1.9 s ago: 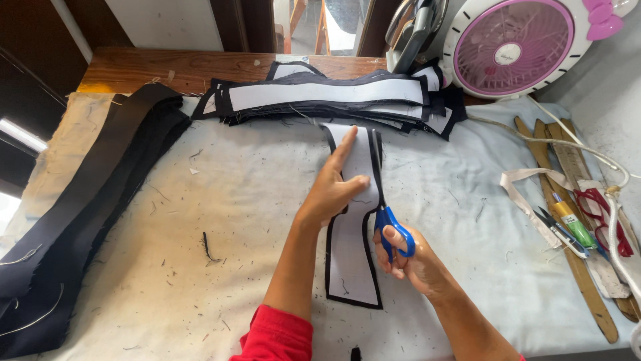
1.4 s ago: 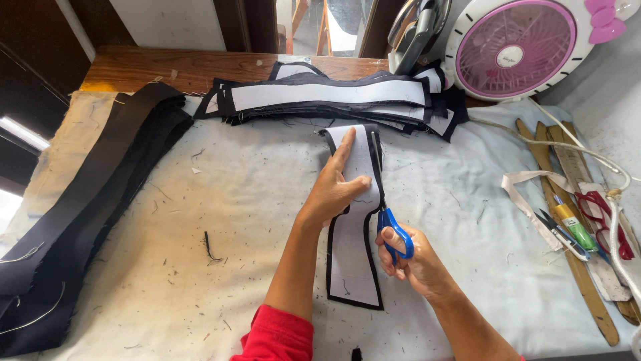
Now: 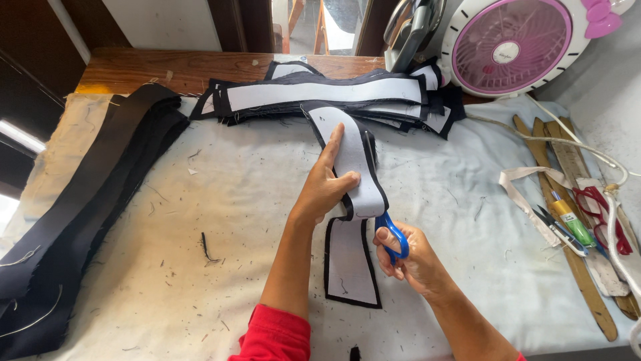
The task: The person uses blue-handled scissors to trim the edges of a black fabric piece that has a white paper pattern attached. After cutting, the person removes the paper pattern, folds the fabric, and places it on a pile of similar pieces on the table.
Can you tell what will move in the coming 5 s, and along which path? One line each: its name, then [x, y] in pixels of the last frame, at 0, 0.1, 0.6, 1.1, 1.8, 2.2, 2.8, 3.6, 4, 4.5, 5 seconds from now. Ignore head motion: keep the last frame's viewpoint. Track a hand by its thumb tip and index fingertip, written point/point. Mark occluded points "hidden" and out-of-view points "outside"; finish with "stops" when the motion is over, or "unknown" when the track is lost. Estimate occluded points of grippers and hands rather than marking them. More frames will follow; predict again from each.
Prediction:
blue-handled scissors: [385, 216] [385, 216] [391, 222] [391, 226] [393, 225] [396, 225] [402, 220] [400, 222] [404, 194] [467, 168] [514, 177]
black fabric piece with white pattern: [363, 204] [363, 204] [365, 212] [365, 210] [372, 211] [374, 210] [380, 211] [380, 215] [380, 224] [377, 254] [360, 155]
left hand: [356, 180]/[341, 130] [358, 178]/[342, 130] [359, 182]/[345, 127] [359, 180]/[342, 125] [367, 185]/[353, 133] [366, 182]/[351, 128] [379, 189]/[371, 136] [378, 190]/[374, 136] [381, 194]/[381, 141] [399, 236]/[414, 189] [324, 159]/[318, 125]
right hand: [380, 231]/[377, 248] [379, 232]/[377, 247] [387, 229]/[375, 247] [381, 232]/[377, 248] [392, 226]/[375, 243] [387, 226]/[378, 243] [395, 227]/[386, 242] [389, 230]/[388, 242] [399, 240]/[392, 242] [430, 204]/[431, 213] [463, 189]/[466, 189]

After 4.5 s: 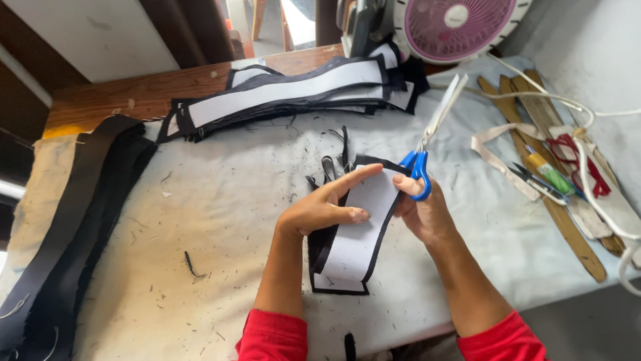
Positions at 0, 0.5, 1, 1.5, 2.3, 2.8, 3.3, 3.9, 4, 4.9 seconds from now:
blue-handled scissors: [426, 140] [486, 141] [439, 143] [333, 185] [327, 193] [325, 193] [329, 190] [329, 191] [330, 188] [338, 185]
black fabric piece with white pattern: [353, 241] [323, 147] [294, 183] [261, 181] [262, 182] [259, 182] [262, 181] [261, 181] [264, 180] [275, 181]
left hand: [367, 220]/[376, 171] [283, 158]/[268, 126] [385, 183]/[388, 183] [286, 145]/[304, 147] [286, 146]/[306, 159] [281, 147]/[305, 156] [290, 147]/[312, 165] [288, 145]/[309, 172] [295, 146]/[320, 155] [312, 149]/[334, 169]
right hand: [397, 182]/[400, 190] [429, 161]/[433, 160] [395, 177]/[400, 176] [353, 227]/[350, 232] [351, 228]/[353, 236] [347, 228]/[357, 238] [350, 228]/[356, 236] [347, 228]/[359, 237] [349, 226]/[358, 234] [354, 219]/[359, 230]

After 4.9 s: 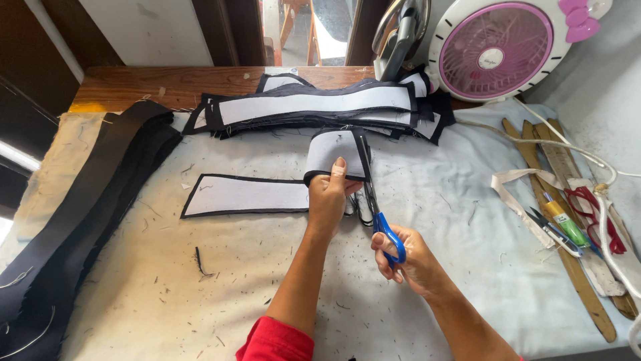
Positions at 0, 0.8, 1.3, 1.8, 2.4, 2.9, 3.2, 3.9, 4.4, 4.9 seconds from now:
blue-handled scissors: [376, 206] [381, 202] [383, 198] [382, 200] [384, 199] [428, 179] [461, 174] [446, 188] stops
black fabric piece with white pattern: [302, 191] [310, 191] [310, 191] [309, 191] [310, 192] [276, 185] [267, 191] [275, 193] [292, 200] [356, 207]
thin black fabric offcut strip: [359, 203] [359, 203] [359, 203] [359, 203] [359, 203] [359, 203] [359, 203] [340, 192] hidden hidden
left hand: [345, 165]/[362, 188] [352, 175]/[365, 187] [355, 176]/[365, 188] [354, 173]/[366, 186] [356, 176]/[368, 188] [298, 159]/[307, 169] [272, 159]/[280, 167] [326, 158]/[325, 158] [371, 195]/[363, 194] [330, 165]/[323, 170]
right hand: [376, 241]/[378, 253] [378, 234]/[379, 250] [382, 231]/[378, 246] [379, 233]/[377, 248] [381, 230]/[380, 246] [421, 214]/[418, 218] [449, 216]/[454, 214] [355, 197]/[351, 188] [422, 176]/[393, 189] [412, 241]/[388, 198]

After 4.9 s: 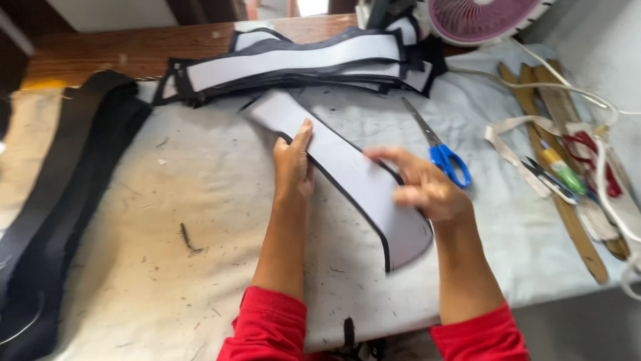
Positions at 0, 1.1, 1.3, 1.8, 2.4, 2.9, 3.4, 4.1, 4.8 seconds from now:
black fabric piece with white pattern: [343, 168] [369, 229] [361, 225] [341, 215] [387, 152] [356, 140] [373, 152] [391, 180] [336, 178]
left hand: [311, 124]/[305, 132] [390, 169]/[388, 171] [369, 164]/[374, 154] [382, 176]/[383, 160] [341, 182]/[349, 115] [278, 136]/[287, 130] [327, 146]/[340, 139] [393, 161]/[399, 155] [315, 124]/[312, 122]
right hand: [399, 199]/[373, 155] [384, 177]/[390, 189] [380, 177]/[387, 188] [394, 157]/[394, 172] [493, 142]/[518, 132] [400, 165]/[403, 150] [379, 151]/[383, 145] [408, 155]/[415, 141] [352, 199]/[367, 163]

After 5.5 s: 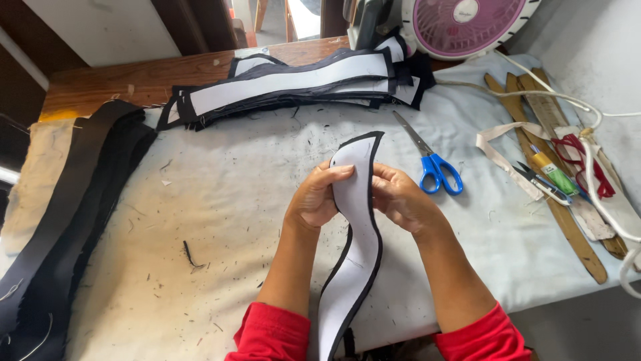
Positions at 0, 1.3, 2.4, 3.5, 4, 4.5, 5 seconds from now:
black fabric piece with white pattern: [362, 246] [390, 237] [388, 235] [383, 248] [380, 224] [372, 227] [364, 221]
left hand: [351, 178]/[355, 169] [357, 179]/[353, 172] [367, 178]/[365, 157] [358, 165]/[353, 158] [356, 168]/[358, 160] [356, 161]/[363, 170] [365, 172]/[358, 163]
right hand: [361, 179]/[352, 177] [374, 174]/[379, 184] [358, 190]/[359, 187] [351, 196]/[350, 195] [378, 159]/[377, 154] [375, 168]/[385, 167] [401, 155]/[404, 159]

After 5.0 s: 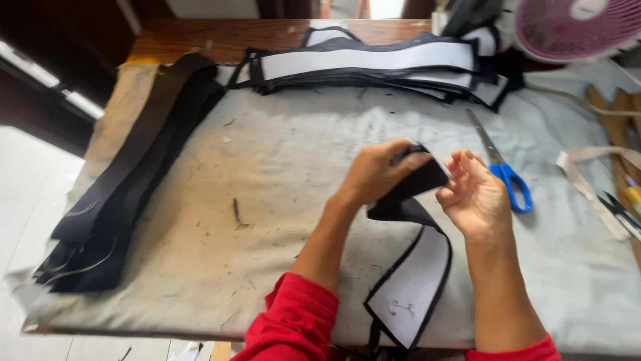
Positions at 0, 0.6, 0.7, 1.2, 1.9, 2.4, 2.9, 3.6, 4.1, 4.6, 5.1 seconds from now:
black fabric piece with white pattern: [413, 216] [418, 212] [419, 213] [428, 216] [407, 197] [398, 192] [429, 183] [362, 149] [419, 170] [403, 160] [419, 169]
left hand: [427, 165]/[418, 155] [388, 138]/[390, 141] [390, 141]/[392, 147] [408, 146]/[406, 159] [330, 120]/[344, 126] [327, 118]/[341, 124] [397, 151]/[405, 153] [340, 137]/[335, 115] [401, 149]/[419, 119] [430, 166]/[439, 136] [429, 175]/[430, 147]
right hand: [467, 155]/[471, 159] [445, 174]/[437, 173] [464, 164]/[455, 165] [496, 158]/[496, 166] [410, 218]/[407, 170] [413, 213]/[409, 205] [433, 194]/[427, 186] [414, 207]/[411, 200] [490, 158]/[478, 153] [446, 172]/[449, 174] [475, 153]/[470, 159]

